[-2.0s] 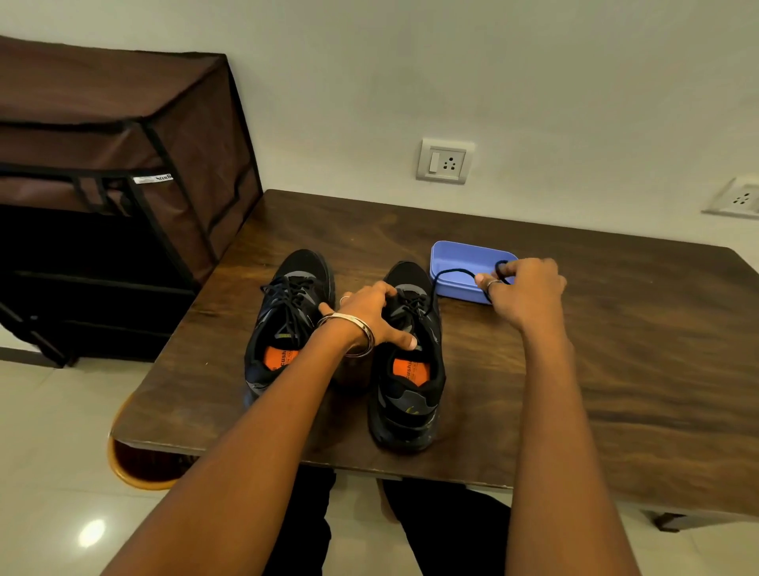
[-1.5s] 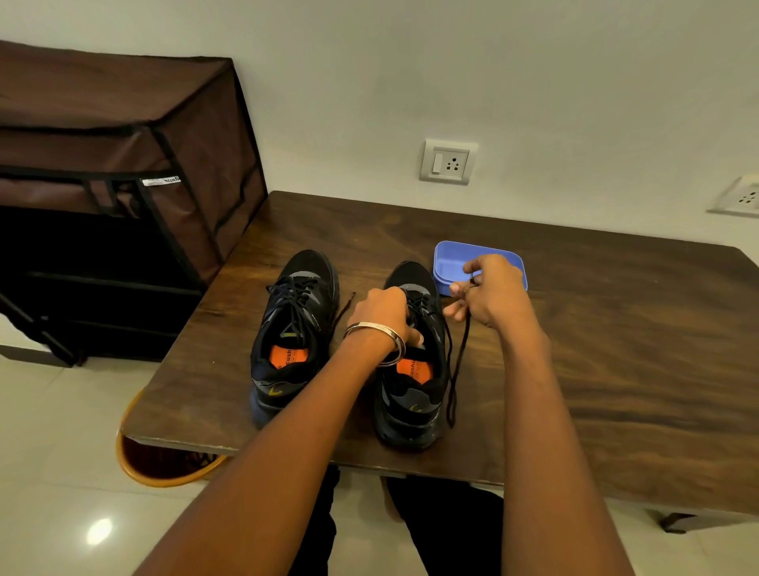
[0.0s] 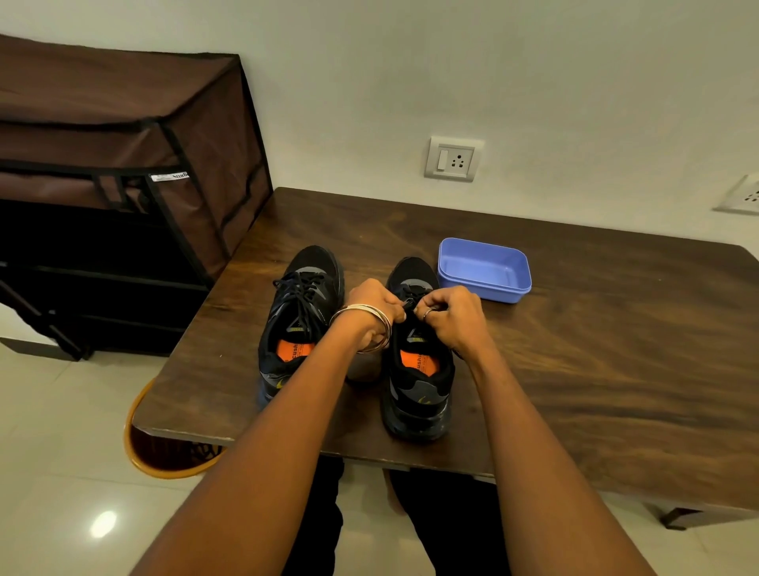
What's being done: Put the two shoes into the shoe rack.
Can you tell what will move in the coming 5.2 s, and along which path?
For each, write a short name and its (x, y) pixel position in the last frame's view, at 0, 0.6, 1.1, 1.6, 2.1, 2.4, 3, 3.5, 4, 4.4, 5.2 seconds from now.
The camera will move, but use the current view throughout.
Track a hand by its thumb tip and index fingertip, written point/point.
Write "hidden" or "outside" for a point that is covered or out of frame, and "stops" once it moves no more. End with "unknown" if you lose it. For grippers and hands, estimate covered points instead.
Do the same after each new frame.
black shoelace: (413, 308) (413, 311) (393, 285) (405, 306) (375, 294) (391, 315) (381, 320) (392, 314) (414, 267) (418, 261) (424, 276)
left hand: (400, 318)/(405, 313) (403, 306)/(404, 312) (364, 248)/(373, 250) (389, 295)/(391, 304) (348, 235)/(357, 235) (393, 317)/(395, 316) (373, 300)/(355, 300) (385, 307)/(376, 318) (381, 200)/(417, 225) (331, 214)/(358, 247) (404, 264)/(409, 263)
right hand: (423, 313)/(417, 316) (416, 313)/(414, 311) (413, 331)/(449, 301) (415, 328)/(466, 308) (414, 330)/(452, 317) (413, 331)/(450, 319) (412, 331)/(448, 322) (413, 330)/(443, 323) (422, 239)/(410, 261) (485, 262)/(477, 267) (447, 279)/(443, 278)

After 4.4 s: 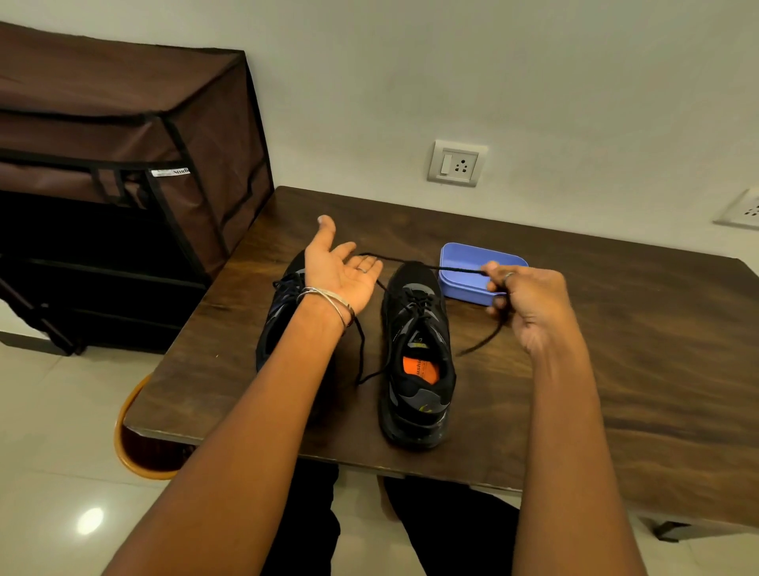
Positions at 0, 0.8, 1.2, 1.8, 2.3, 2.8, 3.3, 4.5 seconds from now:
black shoelace: (421, 266) (426, 281) (434, 294) (437, 320) (437, 320) (441, 315) (458, 303) (469, 320)
left hand: (334, 215)/(360, 249) (407, 268)/(412, 268) (430, 296)/(433, 291) (432, 317)/(425, 318) (428, 318)/(427, 325) (429, 324)/(429, 324) (429, 341)/(425, 304) (427, 338)/(424, 300)
right hand: (489, 269)/(480, 273) (450, 285)/(446, 284) (450, 288)/(450, 293) (442, 338)/(438, 327) (440, 340)/(433, 325) (440, 316)/(437, 325) (494, 294)/(481, 295) (481, 257)/(477, 269)

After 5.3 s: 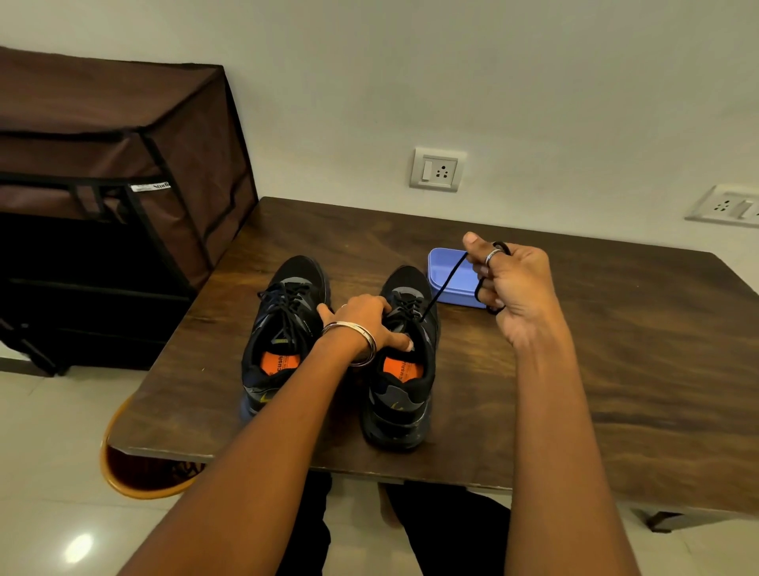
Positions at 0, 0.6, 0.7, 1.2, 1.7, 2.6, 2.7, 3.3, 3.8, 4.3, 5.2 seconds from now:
black shoelace: (449, 278) (465, 283) (462, 283) (451, 276) (441, 302) (407, 324) (405, 323) (402, 329) (400, 326) (390, 306) (392, 313)
left hand: (415, 341)/(391, 318) (443, 271)/(443, 286) (459, 280)/(457, 289) (429, 281)/(433, 273) (408, 263)/(411, 244) (400, 324)/(397, 317) (396, 320)/(397, 314) (395, 330)/(396, 322) (392, 327)/(396, 323) (361, 264)/(370, 275) (376, 291)/(385, 298)
right hand: (463, 237)/(468, 260) (475, 243)/(453, 237) (469, 239)/(447, 234) (496, 231)/(478, 227) (405, 266)/(404, 249) (412, 326)/(410, 324) (412, 326)/(411, 326) (410, 330)/(407, 332) (407, 332)/(404, 337) (407, 345)/(436, 302) (403, 357)/(432, 346)

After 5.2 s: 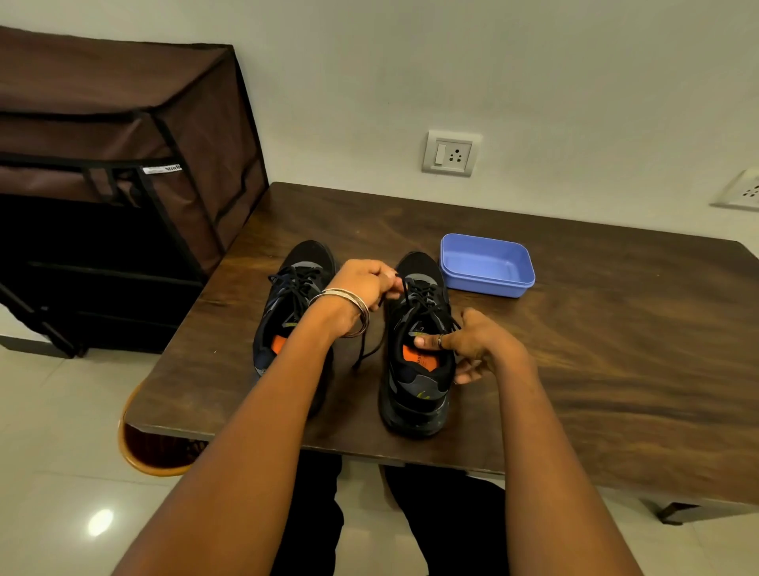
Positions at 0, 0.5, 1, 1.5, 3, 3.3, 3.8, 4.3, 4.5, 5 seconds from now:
black shoelace: (403, 297) (409, 310) (387, 277) (381, 322) (415, 264) (421, 277) (430, 283) (430, 313) stops
left hand: (387, 275)/(397, 281) (408, 311)/(409, 305) (363, 243)/(372, 247) (376, 309)/(378, 309) (366, 241)/(369, 260) (403, 265)/(405, 254) (429, 279)/(433, 271) (411, 307)/(412, 312) (415, 307)/(401, 293) (416, 309)/(410, 308)
right hand: (414, 341)/(444, 332) (418, 342)/(430, 288) (400, 342)/(411, 292) (412, 344)/(414, 291) (503, 266)/(484, 261) (444, 270)/(442, 277) (440, 281)/(440, 282) (432, 329)/(432, 317) (440, 324)/(433, 315) (434, 328)/(434, 318)

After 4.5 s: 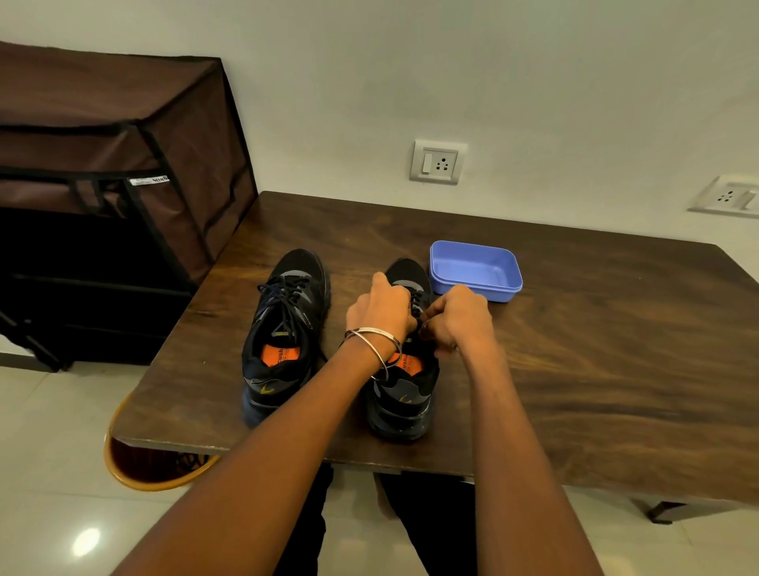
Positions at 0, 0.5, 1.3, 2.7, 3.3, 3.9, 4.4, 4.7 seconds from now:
black shoelace: (420, 318) (421, 323) (425, 323) (448, 295) (424, 322) (452, 315) (408, 318) (405, 309)
left hand: (404, 315)/(390, 301) (405, 316)/(400, 315) (411, 324)/(414, 333) (411, 331)/(400, 307) (411, 329)/(401, 307) (403, 335)/(395, 322) (374, 318)/(382, 323) (376, 293)/(388, 299)
right hand: (429, 331)/(422, 322) (424, 335)/(423, 325) (433, 326)/(430, 326) (479, 276)/(473, 281) (428, 320)/(438, 323) (464, 307)/(465, 310) (426, 319)/(437, 322) (412, 311)/(427, 320)

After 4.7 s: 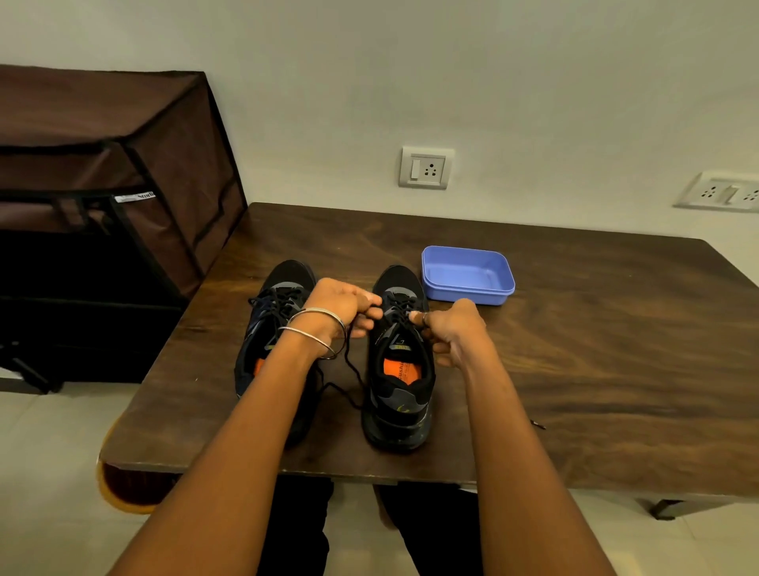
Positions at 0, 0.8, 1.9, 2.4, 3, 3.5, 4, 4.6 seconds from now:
black shoelace: (397, 317) (407, 312) (419, 308) (409, 304) (401, 301) (443, 302) (411, 310) (416, 329)
left hand: (368, 302)/(380, 307) (402, 312)/(409, 309) (394, 291)/(395, 280) (395, 288)/(393, 294) (396, 284)/(394, 306) (385, 288)/(387, 296) (399, 293)/(397, 296) (368, 332)/(376, 331)
right hand: (405, 319)/(421, 326) (422, 318)/(413, 312) (447, 307)/(466, 286) (418, 314)/(413, 283) (410, 295)/(399, 287) (544, 305)/(536, 281) (432, 312)/(420, 306) (452, 337)/(447, 341)

